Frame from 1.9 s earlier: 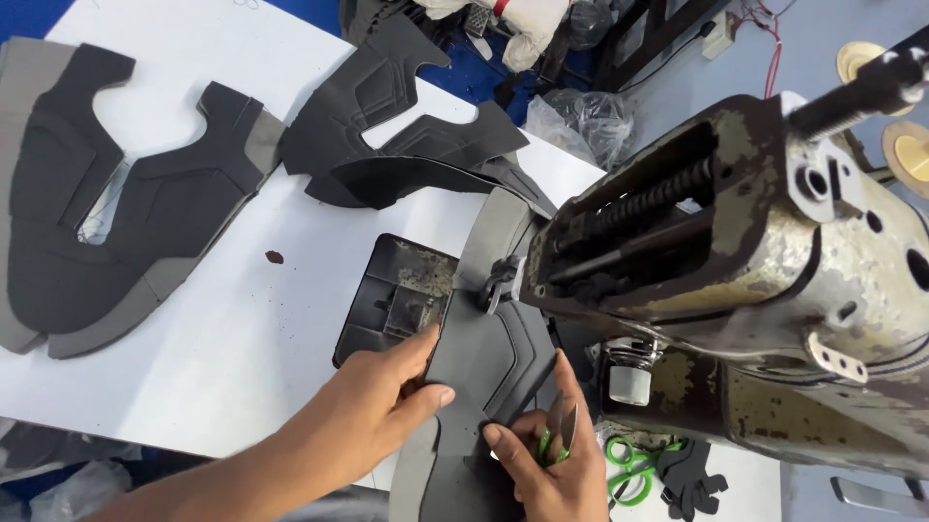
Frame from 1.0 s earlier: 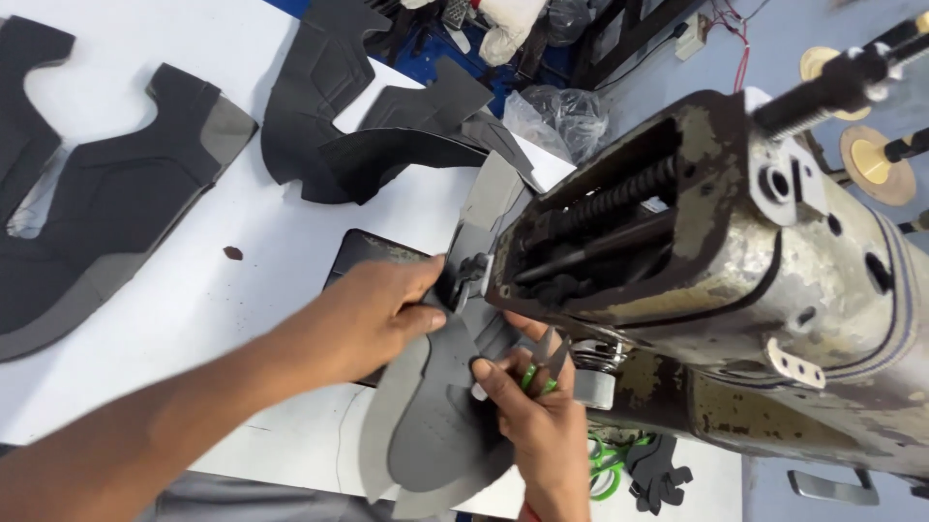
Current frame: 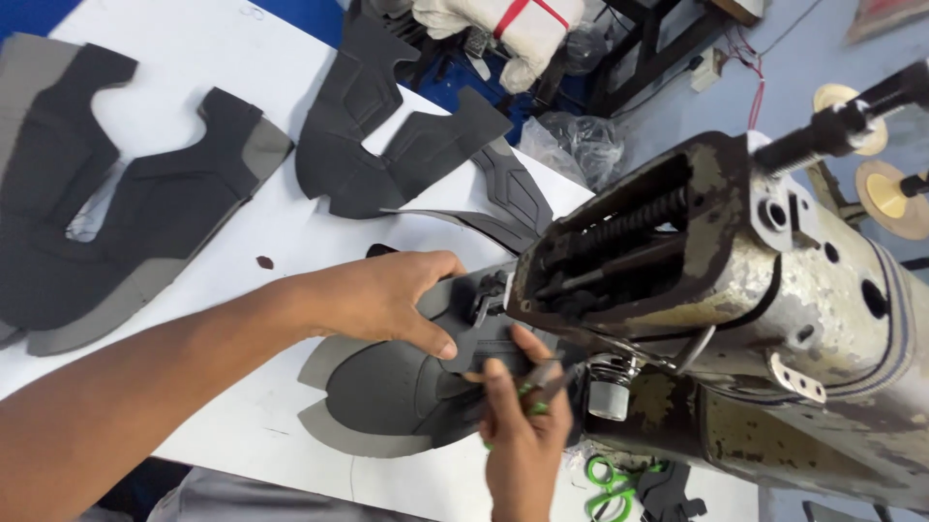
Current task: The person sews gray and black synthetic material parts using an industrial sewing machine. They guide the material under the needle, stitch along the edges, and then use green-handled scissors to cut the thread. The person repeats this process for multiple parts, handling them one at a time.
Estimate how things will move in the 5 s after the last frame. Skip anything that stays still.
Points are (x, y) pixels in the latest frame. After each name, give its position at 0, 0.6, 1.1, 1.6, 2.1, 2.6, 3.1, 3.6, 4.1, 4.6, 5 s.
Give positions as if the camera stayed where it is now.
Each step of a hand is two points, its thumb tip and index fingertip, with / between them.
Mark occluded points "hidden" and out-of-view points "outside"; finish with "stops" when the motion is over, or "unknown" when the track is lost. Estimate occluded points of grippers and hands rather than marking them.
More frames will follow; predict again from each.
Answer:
green-handled thread snips: (540, 393) (551, 382) (553, 424) (555, 459) (556, 490) (630, 404) (631, 393) (486, 476) (452, 462) (437, 443) (400, 478)
gray and black shoe upper: (428, 370) (437, 367) (453, 362) (463, 366) (476, 355) (506, 350) (518, 360) (527, 358) (514, 403) stops
gray and black shoe upper: (360, 167) (360, 167) (360, 167) (360, 167) (360, 167) (360, 167) (360, 167) (360, 167) (360, 167) (337, 101) (336, 34)
left hand: (451, 358)/(462, 301) (459, 341)/(483, 293) (469, 315)/(497, 262) (480, 314)/(516, 264) (476, 311)/(494, 281) (470, 317)/(472, 282) (475, 319)/(478, 289) (477, 309)/(471, 283) (367, 152)/(370, 87) (397, 108)/(414, 100) (269, 61)/outside
right hand: (490, 364)/(512, 333) (505, 354)/(528, 325) unknown

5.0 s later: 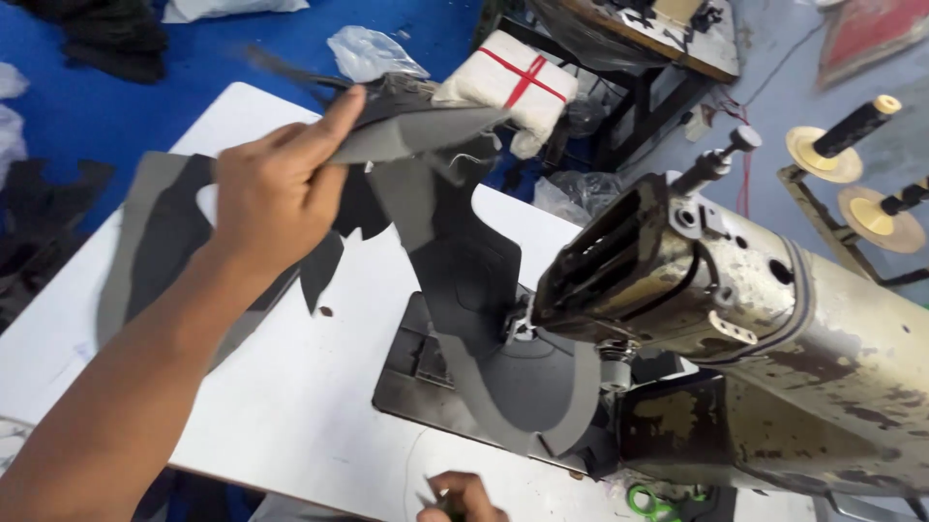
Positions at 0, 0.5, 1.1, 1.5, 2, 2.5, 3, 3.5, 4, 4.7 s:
green-handled thread snips: (438, 500) (427, 347) (423, 308) (436, 454) (584, 449) (584, 427) (579, 432) (591, 471) (577, 360) (609, 500)
gray and black shoe upper: (515, 362) (515, 362) (515, 362) (515, 362) (514, 369) (498, 359) (476, 303) (468, 323) stops
gray and black shoe upper: (399, 133) (360, 226) (376, 222) (398, 173) (407, 167) hidden hidden hidden hidden hidden
left hand: (342, 150)/(366, 93) (283, 317)/(300, 249) (292, 337)/(327, 278) (381, 245)/(329, 206) (475, 338)/(476, 365) (481, 346)/(484, 359) (494, 313)/(497, 332) (473, 362)/(471, 390) (357, 464)/(347, 457) (492, 475)/(490, 456)
right hand: (427, 501)/(445, 480) (392, 345)/(441, 335) (396, 315)/(424, 327) (394, 446)/(417, 406) (553, 426)/(562, 399) (548, 399)/(560, 377) (552, 411)/(558, 387) (568, 456)/(570, 449) (567, 365)/(585, 372) (584, 477)/(572, 478)

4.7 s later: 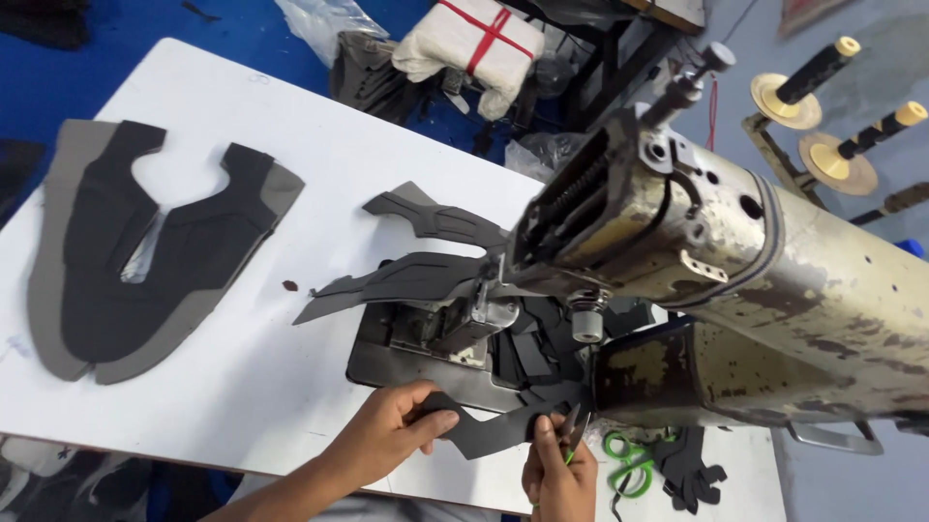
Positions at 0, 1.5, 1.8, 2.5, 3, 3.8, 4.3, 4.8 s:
green-handled thread snips: (570, 438) outside (638, 479) (530, 365) (533, 370) (564, 462) (538, 460) (546, 428)
black synthetic overlay strip: (501, 425) (661, 478) outside hidden hidden hidden hidden hidden
black synthetic overlay strip: hidden hidden hidden hidden hidden (507, 436) (501, 420) outside
left hand: (452, 421)/(452, 405) (410, 459)/(404, 468) (403, 453)/(398, 466) (399, 444)/(398, 437) (399, 442)/(396, 440) (467, 468)/(470, 464) (446, 441)/(445, 442) (385, 431)/(381, 441)
right hand: (547, 419)/(535, 421) (656, 516)/(656, 510) (795, 520)/(788, 518) (527, 372)/(542, 352) (526, 370)/(543, 355) (538, 431)/(538, 402) (500, 444)/(504, 431) outside

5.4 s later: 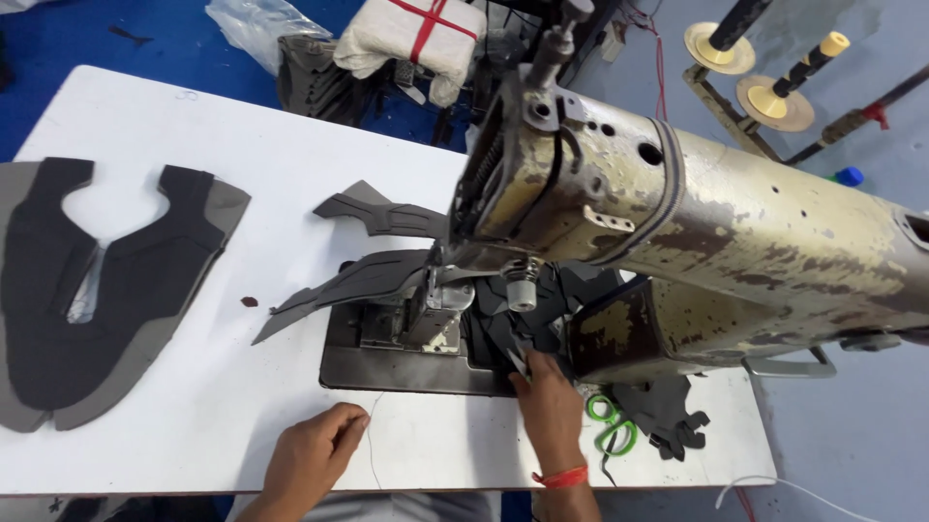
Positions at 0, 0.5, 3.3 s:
green-handled thread snips: (521, 365) (528, 421) (469, 487)
gray and black shoe upper: (70, 345) (70, 345) (375, 431)
black synthetic overlay strip: hidden (451, 439) (438, 421)
left hand: (363, 423)/(361, 417) (415, 427)/(417, 405) (336, 430)/(354, 415)
right hand: (518, 374)/(529, 352) (496, 417)/(488, 391) (417, 478)/(420, 468)

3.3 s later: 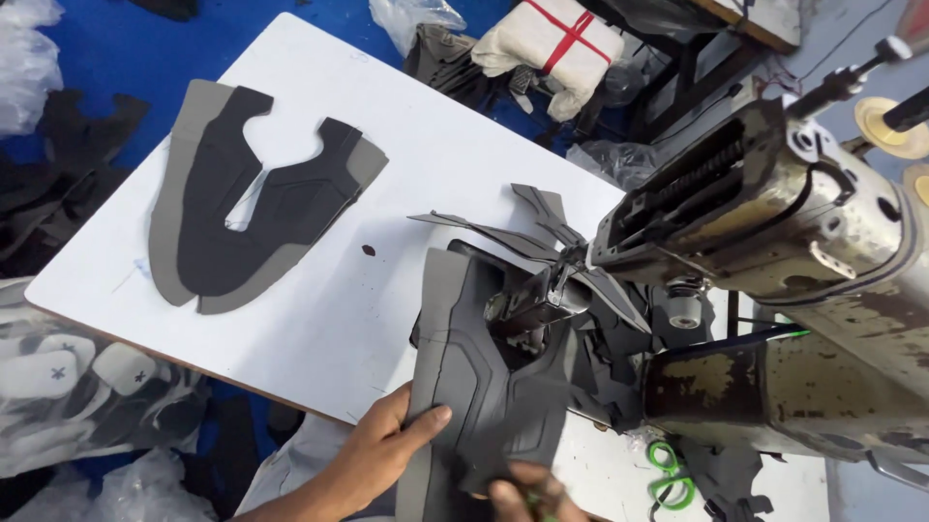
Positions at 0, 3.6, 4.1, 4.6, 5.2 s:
green-handled thread snips: (541, 503) hidden hidden (631, 475) (649, 499)
gray and black shoe upper: (472, 421) hidden hidden (508, 444) (519, 461)
black synthetic overlay strip: (520, 428) hidden hidden (493, 292) (512, 301)

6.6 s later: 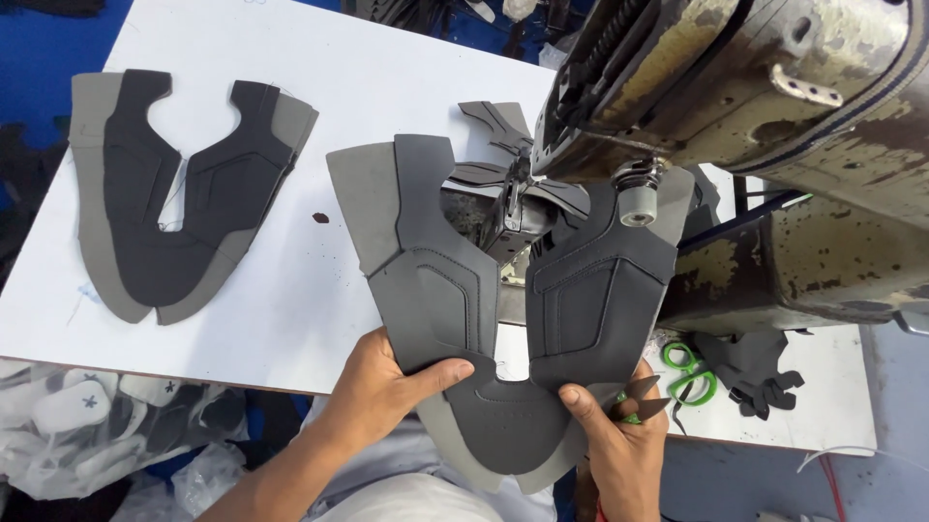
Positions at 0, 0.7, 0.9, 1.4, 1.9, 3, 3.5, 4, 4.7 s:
green-handled thread snips: (634, 405) (616, 454) (627, 441) (548, 413) (543, 419) (579, 451) (586, 439) (594, 404) (581, 319)
gray and black shoe upper: (511, 405) (512, 430) (503, 424) (489, 424) (479, 443) (490, 386) (505, 368) (504, 343) (491, 290)
black synthetic overlay strip: (457, 244) (481, 282) (482, 290) (470, 302) (479, 312) (520, 314) (530, 301) (533, 271) (534, 213)
left hand: (464, 369)/(463, 365) (474, 398)/(466, 386) (471, 399)/(465, 389) (467, 410)/(464, 388) (462, 424)/(457, 400) (465, 322)/(459, 343) (481, 297)/(445, 319) (487, 265)/(448, 289) (484, 190)/(459, 213)
right hand: (565, 386)/(594, 346) (580, 418)/(598, 405) (588, 409)/(613, 389) (505, 405)/(501, 385) (489, 423)/(500, 407) (526, 442)/(544, 434) (532, 431)/(553, 427) (535, 398)/(556, 388) (524, 321)/(543, 315)

